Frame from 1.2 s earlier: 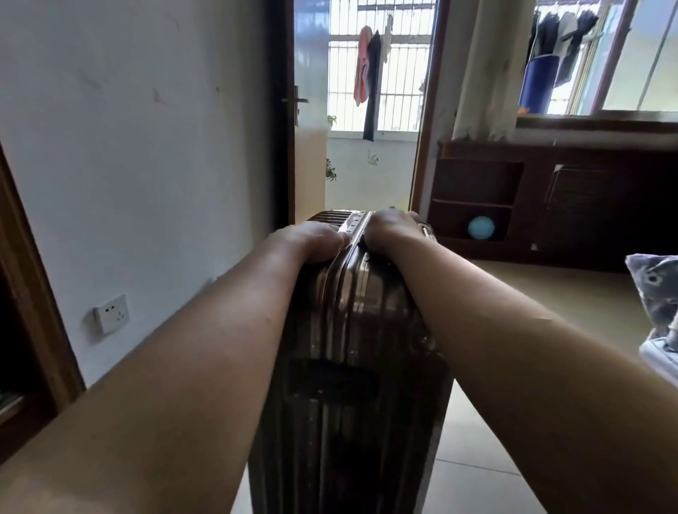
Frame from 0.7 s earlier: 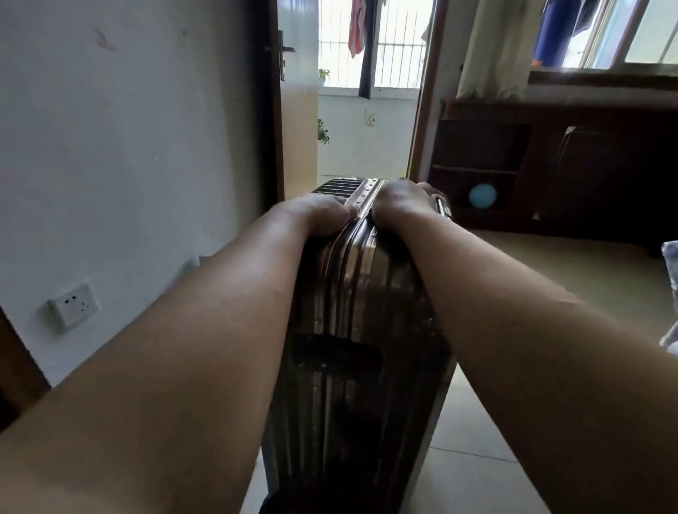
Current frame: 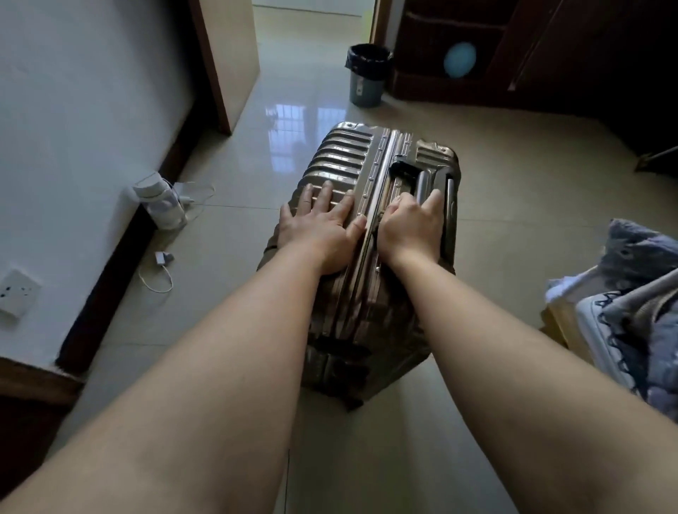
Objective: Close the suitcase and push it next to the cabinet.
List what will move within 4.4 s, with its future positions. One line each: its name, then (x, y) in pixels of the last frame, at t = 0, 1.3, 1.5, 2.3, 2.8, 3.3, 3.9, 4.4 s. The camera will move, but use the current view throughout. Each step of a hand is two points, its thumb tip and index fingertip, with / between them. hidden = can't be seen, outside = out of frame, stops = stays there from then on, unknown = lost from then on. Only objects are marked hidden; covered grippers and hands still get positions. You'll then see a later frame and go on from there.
bronze hard-shell suitcase: (366, 249) (490, 126) (508, 111) (569, 83) (588, 71) (602, 61) (623, 58) (641, 54)
left hand: (362, 215)/(349, 188) (489, 116)/(479, 102) (509, 104)/(498, 93) (569, 76)/(559, 68) (588, 64)/(580, 57) (605, 55)/(598, 48) (623, 53)/(615, 45) (645, 47)/(635, 40)
right hand: (399, 200)/(398, 209) (515, 112)/(518, 115) (533, 105)/(537, 106) (589, 77)/(592, 80) (607, 66)/(613, 68) (621, 58)/(626, 59) (636, 55)/(643, 56) (657, 50)/(661, 51)

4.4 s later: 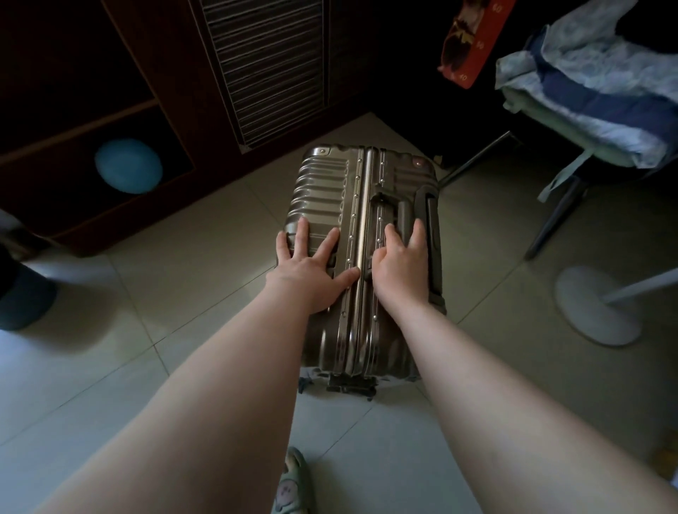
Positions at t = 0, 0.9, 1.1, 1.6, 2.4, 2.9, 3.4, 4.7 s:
bronze hard-shell suitcase: (362, 262) (403, 155) (415, 137) (429, 104) (436, 55) (433, 35) (423, 16) outside
left hand: (359, 269)/(335, 226) (403, 157)/(381, 129) (415, 138)/(393, 112) (427, 103)/(406, 81) (435, 50)/(419, 37) (431, 30)/(413, 19) (424, 10)/(404, 3) outside
right hand: (383, 244)/(391, 222) (420, 143)/(425, 129) (428, 126)/(434, 113) (441, 92)/(445, 80) (451, 44)/(451, 38) (442, 23)/(442, 15) (432, 4)/outside outside

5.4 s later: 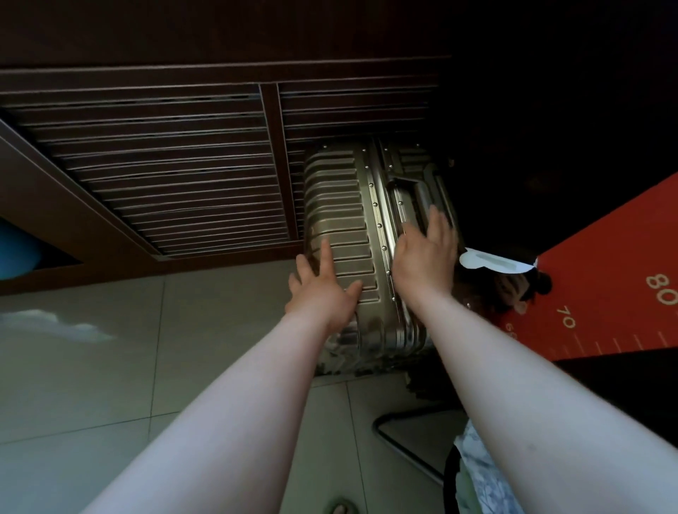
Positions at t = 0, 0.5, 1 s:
left hand: (357, 280)/(322, 237) (356, 275)/(322, 233) (330, 258)/(309, 221)
right hand: (404, 234)/(404, 221) (380, 252)/(393, 221) (381, 250)/(391, 222)

